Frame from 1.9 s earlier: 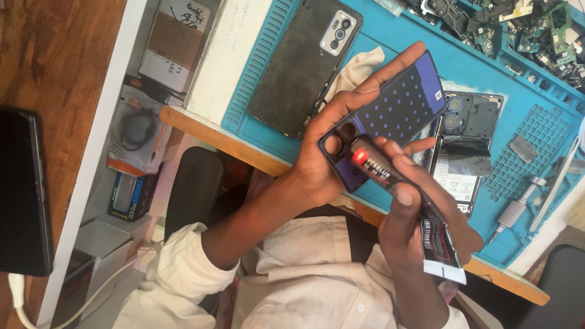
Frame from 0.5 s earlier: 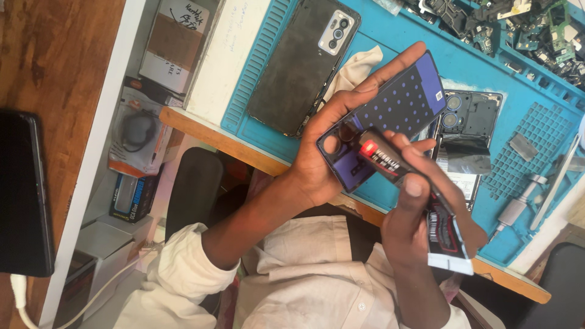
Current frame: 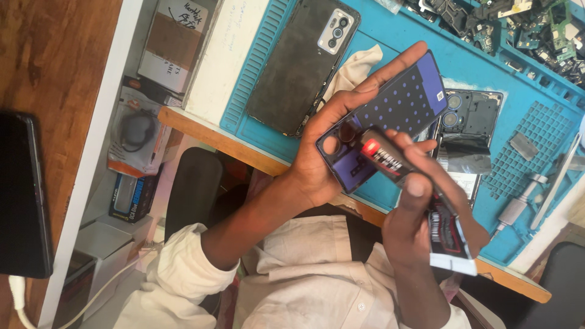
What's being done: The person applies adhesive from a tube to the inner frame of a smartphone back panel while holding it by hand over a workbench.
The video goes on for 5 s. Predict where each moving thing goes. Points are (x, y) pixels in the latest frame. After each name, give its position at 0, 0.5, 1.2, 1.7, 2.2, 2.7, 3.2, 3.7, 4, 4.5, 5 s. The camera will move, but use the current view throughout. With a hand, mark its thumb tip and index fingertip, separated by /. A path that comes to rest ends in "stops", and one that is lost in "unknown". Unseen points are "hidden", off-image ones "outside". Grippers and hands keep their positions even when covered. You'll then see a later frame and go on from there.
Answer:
black and red adhesive tube: (420, 187) (421, 187) (419, 189) (424, 189) (431, 187) (429, 190) (433, 188) (438, 188) (441, 185) stops
left hand: (362, 90)/(412, 60) (352, 96)/(409, 66) (331, 121)/(406, 72) (330, 127)/(413, 75) (323, 140)/(408, 92) (318, 144)/(400, 92) (320, 144)/(398, 96) (321, 146)/(391, 105) (321, 145)/(388, 107) (321, 146)/(393, 105) (322, 146)/(392, 98)
right hand: (417, 178)/(417, 151) (417, 178)/(417, 153) (416, 177)/(416, 155) (426, 177)/(427, 153) (433, 178)/(436, 151) (431, 181)/(432, 153) (435, 178)/(438, 149) (440, 179)/(441, 152) (444, 176)/(444, 149) (447, 176)/(449, 148) (448, 177)/(451, 147)

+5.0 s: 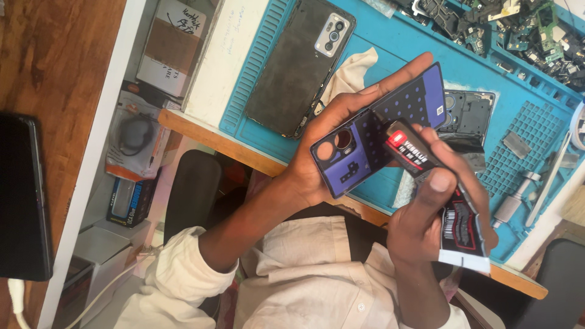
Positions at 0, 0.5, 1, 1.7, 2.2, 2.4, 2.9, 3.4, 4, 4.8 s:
purple smartphone back panel: (379, 129) (380, 130) (379, 130) (381, 134) (383, 136) (382, 137) (371, 140) (377, 145) stops
black and red adhesive tube: (441, 185) (442, 187) (444, 186) (452, 186) (456, 187) (472, 186) (540, 201) (463, 211) (453, 205) (461, 199)
left hand: (319, 147)/(387, 99) (319, 150)/(394, 95) (319, 146)/(383, 95) (318, 146)/(378, 97) (317, 146)/(380, 94) (323, 142)/(383, 98) (361, 94)/(440, 82) (367, 101)/(436, 89) (377, 98)/(439, 84) (380, 102)/(439, 83)
right hand: (444, 176)/(447, 147) (448, 177)/(447, 151) (449, 177)/(452, 148) (455, 177)/(454, 152) (457, 181)/(457, 153) (476, 185)/(485, 157) (558, 211)/(538, 162) (464, 202)/(456, 152) (451, 195)/(444, 149) (462, 189)/(454, 146)

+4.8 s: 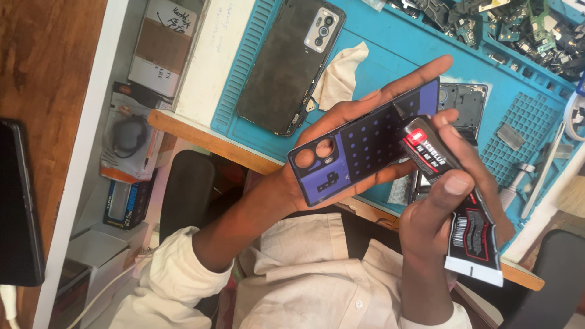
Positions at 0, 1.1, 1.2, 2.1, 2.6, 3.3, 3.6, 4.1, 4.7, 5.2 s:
black and red adhesive tube: (454, 191) (446, 193) (446, 194) (451, 198) (460, 202) (476, 195) (471, 197) (474, 196) (476, 197) (480, 197)
left hand: (369, 94)/(430, 72) (368, 88)/(431, 71) (368, 90)/(432, 70) (368, 93)/(434, 76) (377, 96)/(436, 81) (378, 96)/(429, 88) (376, 95)/(430, 88) (381, 98)/(434, 88) (382, 99)/(435, 87) (381, 98)/(440, 84)
right hand: (454, 181)/(447, 137) (445, 182)/(436, 142) (446, 183)/(438, 140) (454, 186)/(449, 141) (462, 188)/(448, 145) (477, 184)/(465, 138) (474, 183)/(460, 141) (479, 179)/(467, 136) (485, 180)/(473, 137) (487, 182)/(476, 140)

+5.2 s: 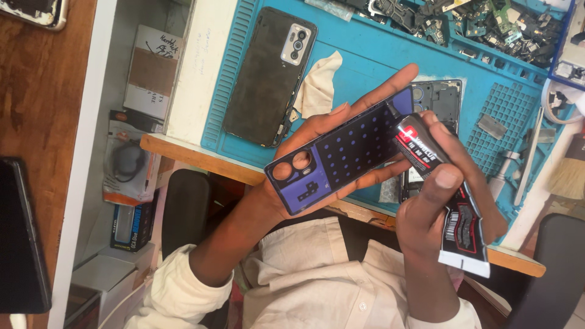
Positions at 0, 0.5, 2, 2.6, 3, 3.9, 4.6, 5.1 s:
purple smartphone back panel: (342, 151) (341, 151) (339, 158) (337, 159) (339, 161) (338, 162) (338, 168) (340, 170)
black and red adhesive tube: (447, 186) (453, 184) (514, 191) (484, 188) (471, 185) (469, 187) (476, 195) (479, 200)
left hand: (341, 102)/(401, 83) (341, 105)/(401, 82) (346, 119)/(402, 82) (321, 129)/(408, 84) (295, 167)/(406, 103) (347, 121)/(413, 90) (354, 114)/(423, 79) (358, 116)/(429, 79)
right hand: (448, 171)/(440, 132) (457, 166)/(446, 130) (523, 177)/(500, 144) (472, 166)/(470, 130) (460, 155)/(455, 127) (457, 157)/(454, 122) (462, 161)/(462, 127) (467, 162)/(465, 133)

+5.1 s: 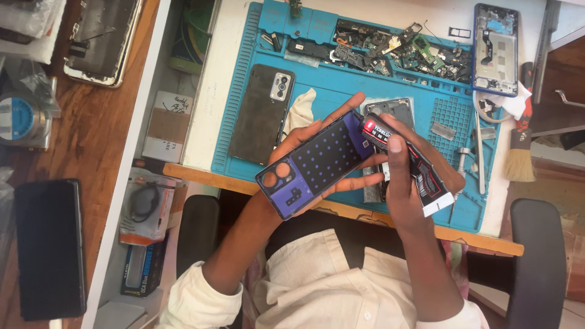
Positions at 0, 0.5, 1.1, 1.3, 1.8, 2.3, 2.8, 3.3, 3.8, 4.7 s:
black and red adhesive tube: (409, 162) (408, 162) (412, 163) (415, 163) (415, 164) (422, 166) (418, 168) (365, 158) (355, 165) (354, 166)
left hand: (319, 120)/(362, 96) (321, 119)/(360, 100) (322, 121)/(363, 98) (323, 123)/(364, 99) (322, 123)/(368, 102) (317, 132)/(366, 99) (266, 112)/(294, 80) (260, 123)/(311, 82) (265, 122)/(316, 84) (266, 121)/(317, 84)
right hand: (392, 136)/(389, 122) (392, 139)/(388, 124) (397, 139)/(395, 122) (401, 138)/(397, 120) (399, 142)/(397, 125) (411, 144)/(403, 128) (420, 150)/(401, 128) (345, 139)/(336, 117) (335, 147)/(331, 123) (339, 148)/(333, 125)

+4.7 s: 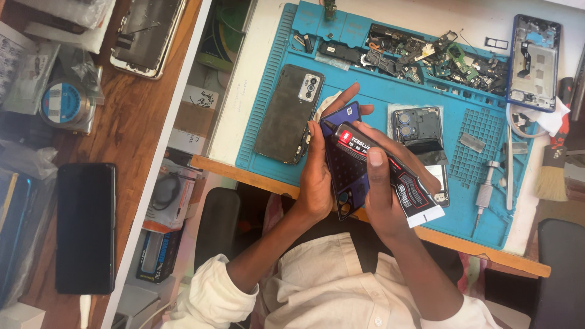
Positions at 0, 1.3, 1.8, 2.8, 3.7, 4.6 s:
purple smartphone back panel: (346, 161) (349, 167) (348, 169) (345, 176) stops
black and red adhesive tube: (387, 170) (388, 177) (393, 177) (394, 184) stops
left hand: (303, 121)/(353, 89) (304, 125)/(356, 92) (305, 126)/(355, 91) (300, 135)/(352, 99) (301, 141)/(354, 100) (300, 141)/(354, 100)
right hand: (374, 150)/(368, 129) (376, 156)/(370, 133) (381, 156)/(374, 131) (385, 169)/(374, 139) stops

